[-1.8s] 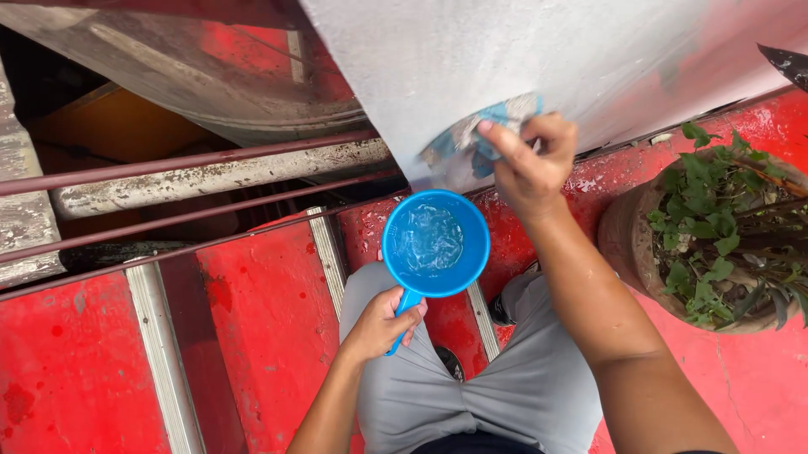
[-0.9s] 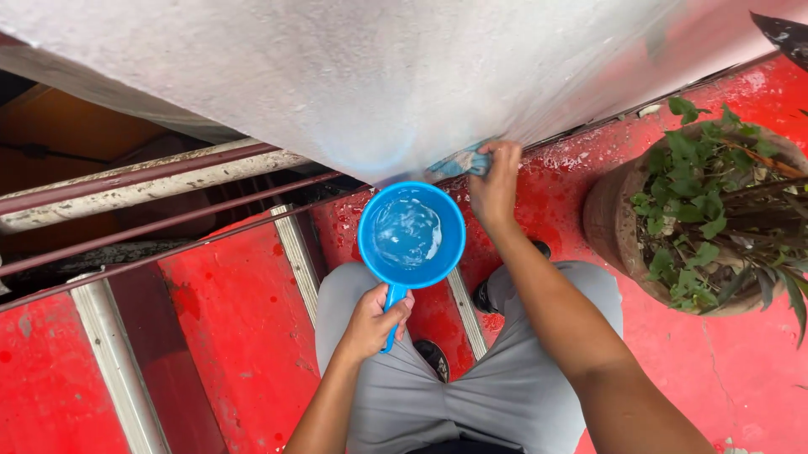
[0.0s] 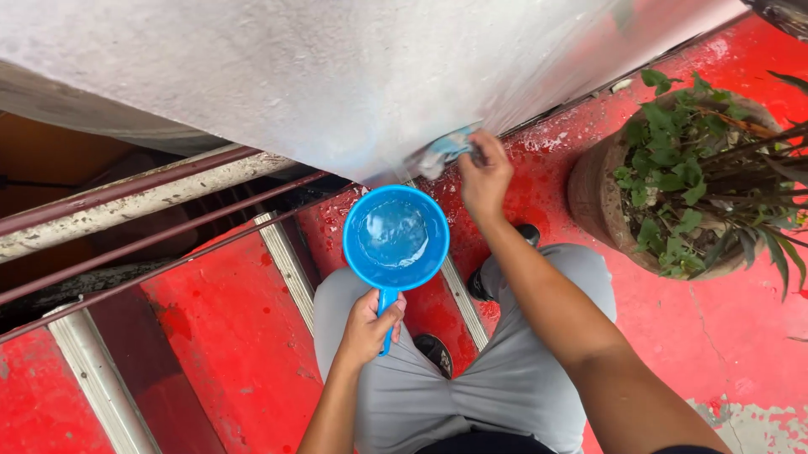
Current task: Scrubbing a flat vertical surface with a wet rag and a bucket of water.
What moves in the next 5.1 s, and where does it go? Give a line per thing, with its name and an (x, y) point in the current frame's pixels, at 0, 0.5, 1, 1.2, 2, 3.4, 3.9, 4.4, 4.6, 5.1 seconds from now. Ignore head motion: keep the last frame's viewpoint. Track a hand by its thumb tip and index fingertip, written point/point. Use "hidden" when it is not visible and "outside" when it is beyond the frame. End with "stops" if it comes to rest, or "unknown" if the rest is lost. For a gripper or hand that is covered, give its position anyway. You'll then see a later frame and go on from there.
blue plastic water dipper: (395, 238) (396, 240) (399, 245) (399, 248) (396, 233) (382, 244) (387, 250) (366, 240) (359, 233) (354, 238)
blue and white rag: (443, 150) (432, 161) (445, 154) (434, 174) (431, 159) (367, 249) (368, 248) (410, 177) (406, 167) (399, 178)
left hand: (401, 305)/(402, 309) (402, 308)/(402, 310) (404, 308)/(404, 312) (403, 309)/(402, 313) (403, 304)/(403, 308) (379, 287)/(386, 302) (382, 293)/(387, 308) (366, 291)/(375, 305) (359, 286)/(368, 300) (358, 287)/(365, 300)
right hand: (465, 151)/(469, 138) (447, 166)/(448, 151) (465, 148)/(468, 144) (447, 164)/(450, 158) (442, 150)/(441, 142) (379, 254)/(367, 243) (364, 248)/(355, 227) (410, 165)/(411, 161) (414, 156)/(410, 150) (410, 163)/(405, 158)

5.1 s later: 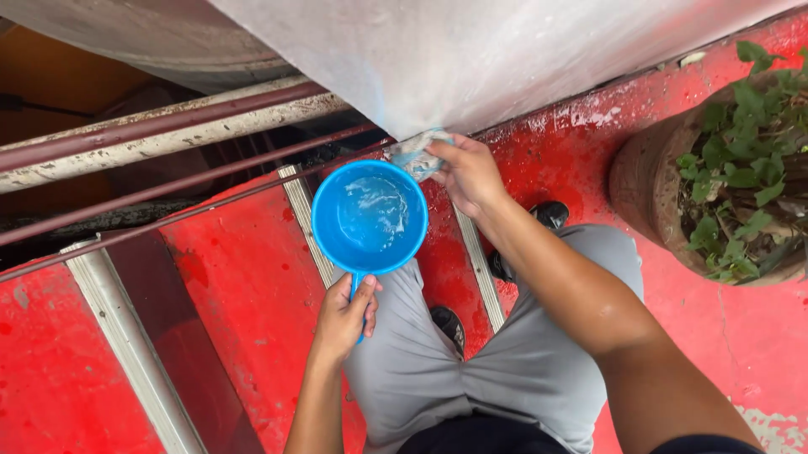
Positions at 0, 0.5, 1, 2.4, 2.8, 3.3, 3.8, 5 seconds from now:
blue plastic water dipper: (370, 218) (363, 218) (332, 214) (424, 183) (432, 199) (433, 215) (429, 215) (429, 206)
blue and white rag: (420, 155) (427, 169) (402, 162) (409, 196) (447, 153) (436, 162) (406, 171) (431, 153)
left hand: (372, 270)/(379, 284) (364, 274)/(372, 288) (340, 270)/(352, 282) (406, 221)/(403, 242) (417, 221)/(402, 241) (417, 231)/(398, 247) (416, 228)/(398, 245) (412, 226)/(396, 243)
right hand: (434, 140)/(428, 134) (433, 161)/(436, 158) (411, 152)/(411, 148) (411, 210)/(406, 192) (458, 135)/(447, 139) (442, 149)/(443, 149) (418, 154)/(414, 149) (445, 132)/(435, 133)

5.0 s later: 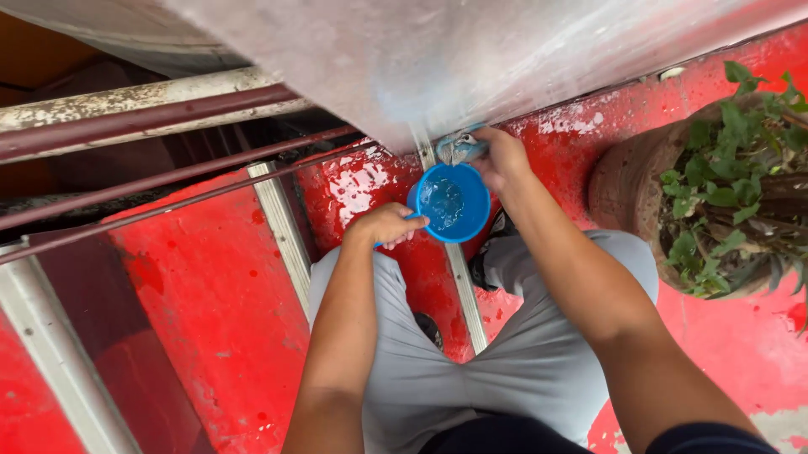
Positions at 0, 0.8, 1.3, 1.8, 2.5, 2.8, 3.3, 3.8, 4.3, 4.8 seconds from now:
blue plastic water dipper: (451, 203) (443, 197) (452, 191) (463, 206) (454, 202) (461, 194) (446, 198) (447, 195) (446, 203) (481, 189)
blue and white rag: (460, 149) (454, 153) (459, 143) (465, 150) (503, 136) (495, 130) (525, 113) (464, 143) (449, 156) (459, 193)
left hand: (430, 221)/(410, 236) (422, 217)/(400, 233) (434, 213)/(414, 231) (436, 228)/(412, 244) (431, 231)/(410, 239) (437, 226)/(416, 234) (423, 228)/(403, 234) (423, 230)/(405, 234) (423, 224)/(404, 233) (451, 219)/(435, 230)
right hand: (478, 130)/(466, 129) (471, 136)/(473, 133) (472, 127)/(471, 126) (476, 135)/(478, 132) (523, 108)/(521, 105) (514, 101)/(504, 97) (498, 116)/(528, 107) (475, 127)/(475, 125) (465, 135)/(464, 129) (458, 195)/(470, 181)

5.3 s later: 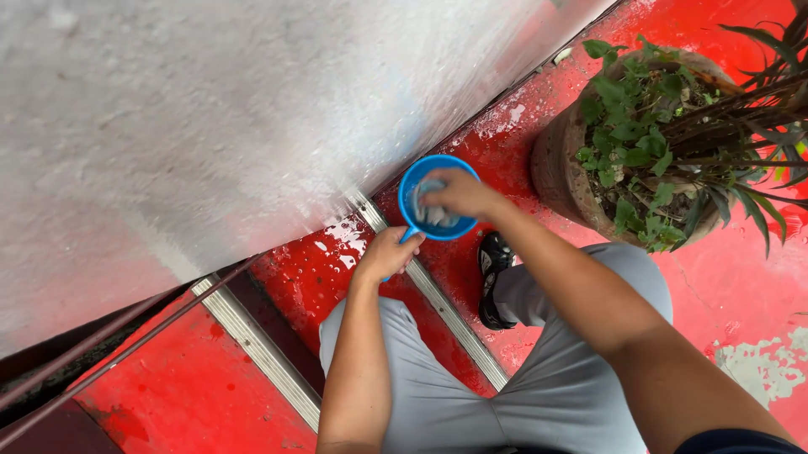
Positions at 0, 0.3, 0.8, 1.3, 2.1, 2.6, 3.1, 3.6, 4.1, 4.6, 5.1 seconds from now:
blue plastic water dipper: (439, 198) (442, 194) (433, 191) (443, 208) (440, 218) (428, 201) (430, 218) (449, 187) (445, 182) (474, 162) (471, 171)
blue and white rag: (432, 207) (484, 107) (452, 132) (471, 107) (431, 152) (425, 149) (427, 159) (450, 137) (426, 182) (452, 181) (518, 72)
left hand: (424, 235)/(415, 252) (425, 234)/(414, 252) (416, 232)/(410, 250) (420, 245)/(413, 260) (419, 255)/(412, 267) (409, 238)/(404, 250) (411, 247)/(398, 262) (427, 227)/(428, 235) (426, 213)/(426, 221) (451, 205)/(447, 215) (446, 207)/(447, 206)
right hand: (425, 200)/(422, 186) (496, 98)/(501, 88) (452, 127)/(458, 118) (480, 91)/(483, 82) (447, 132)/(441, 131) (429, 134)/(425, 130) (429, 145)/(429, 143) (453, 124)/(456, 123) (427, 196)/(429, 160) (450, 180)/(441, 173) (522, 51)/(529, 40)

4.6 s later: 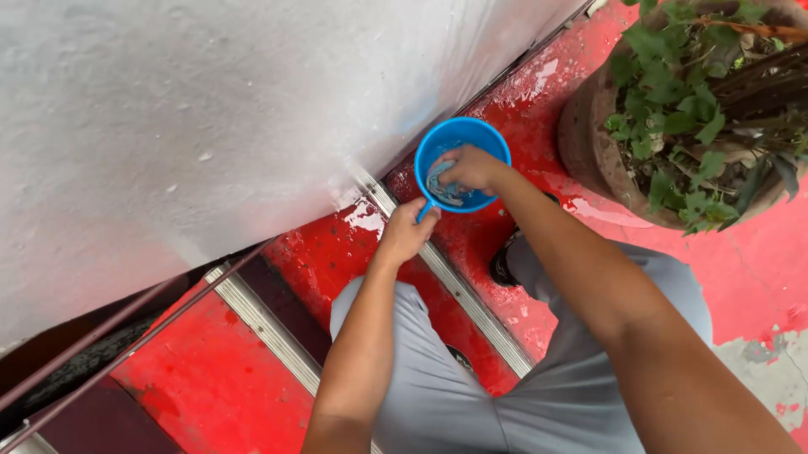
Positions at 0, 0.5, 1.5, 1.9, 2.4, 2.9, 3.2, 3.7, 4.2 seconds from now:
blue plastic water dipper: (462, 164) (460, 174) (447, 180) (455, 161) (463, 162) (436, 172) (442, 164) (443, 162) (419, 174)
blue and white rag: (443, 183) (501, 63) (475, 92) (475, 87) (485, 72) (466, 108) (479, 60) (489, 69) (463, 85)
left hand: (440, 212)/(437, 222) (435, 214)/(436, 213) (427, 219)/(426, 229) (434, 206)/(431, 212) (442, 204)/(440, 216) (421, 209)/(419, 207) (424, 212)/(426, 219) (425, 209)/(419, 218) (408, 222)/(409, 223)
right hand: (440, 183)/(432, 174) (504, 40)/(511, 27) (472, 83)/(471, 74) (476, 83)/(472, 79) (485, 64)/(487, 57) (464, 98)/(466, 98) (480, 47)/(479, 42) (495, 53)/(497, 50) (469, 75)/(465, 70)

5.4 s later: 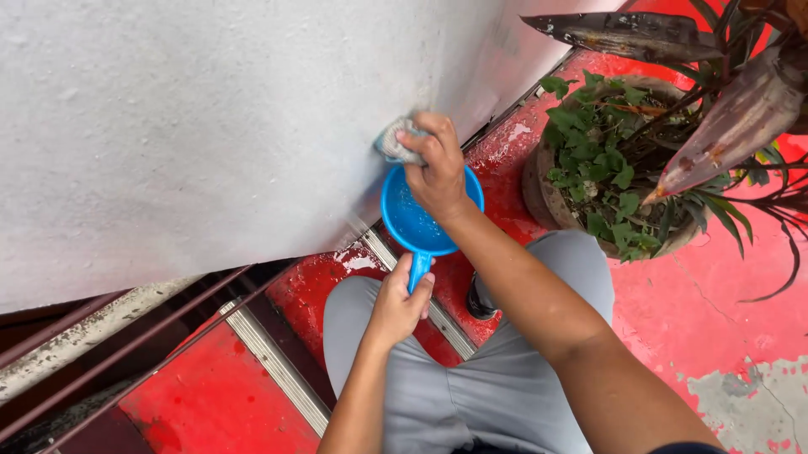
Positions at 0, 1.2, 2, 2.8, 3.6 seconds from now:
blue plastic water dipper: (429, 212) (440, 220) (444, 224) (425, 230) (437, 183)
blue and white rag: (400, 141) (441, 107) (500, 104) (440, 122) (406, 211)
left hand: (435, 270)/(436, 258) (437, 286)/(441, 275) (439, 294)/(442, 283) (425, 299)/(431, 292) (439, 272)/(442, 272)
right hand: (413, 144)/(406, 127) (457, 127)/(441, 104) (516, 77)/(513, 74) (439, 115)/(452, 96) (413, 225)/(396, 194)

